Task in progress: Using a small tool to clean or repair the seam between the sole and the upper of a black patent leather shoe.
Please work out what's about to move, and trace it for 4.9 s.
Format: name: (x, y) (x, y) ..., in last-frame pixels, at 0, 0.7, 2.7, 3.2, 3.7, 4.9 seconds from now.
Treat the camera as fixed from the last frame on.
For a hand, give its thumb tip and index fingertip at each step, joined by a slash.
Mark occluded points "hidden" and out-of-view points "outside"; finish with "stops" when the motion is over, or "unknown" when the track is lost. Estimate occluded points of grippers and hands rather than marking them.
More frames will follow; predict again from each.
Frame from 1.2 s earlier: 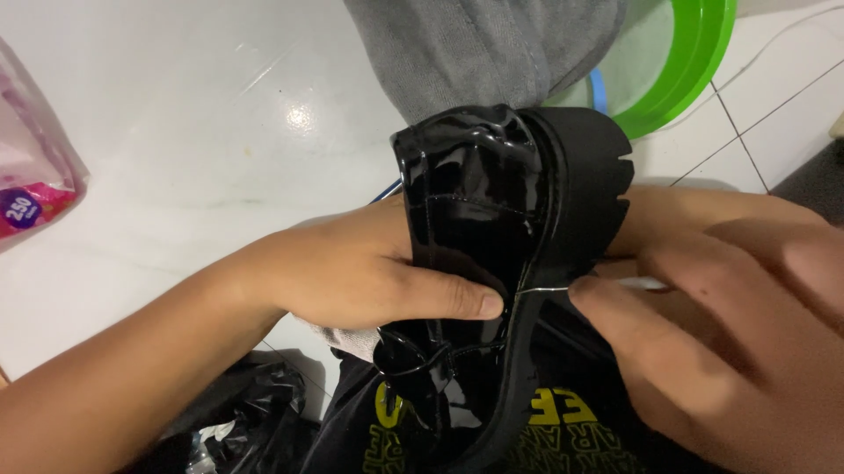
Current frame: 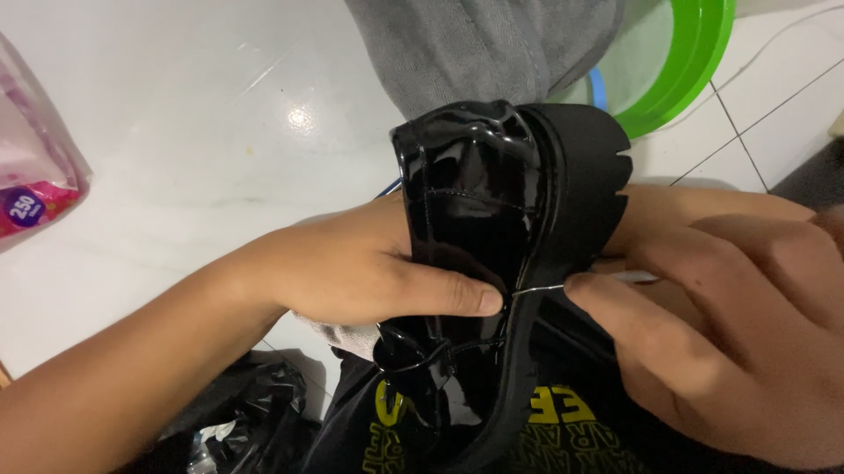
metal pick tool with white handle: (617, 278) (623, 282) hidden hidden (614, 283) (639, 285)
left hand: (480, 300)/(486, 291) (482, 302)/(469, 305) (478, 300)/(484, 291) (480, 301)/(478, 300) (480, 302)/(475, 304) (481, 300)/(479, 298)

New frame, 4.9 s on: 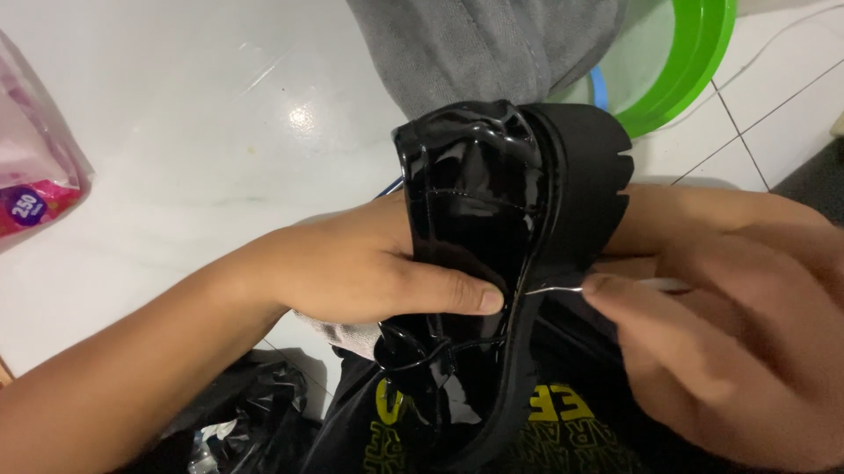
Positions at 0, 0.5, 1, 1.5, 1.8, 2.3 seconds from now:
metal pick tool with white handle: (640, 284) (758, 293) (725, 293) (630, 302) (635, 300) (622, 312)
left hand: (480, 299)/(478, 297) (486, 303)/(466, 301) (491, 304)/(485, 306) (497, 317)/(493, 308) (494, 308)/(474, 321) (495, 310)/(484, 316)
right hand: (606, 277)/(595, 288) (690, 251)/(752, 217) (612, 301)/(677, 251) (596, 295)/(602, 290) (622, 310)/(602, 307) (607, 333)/(579, 328)

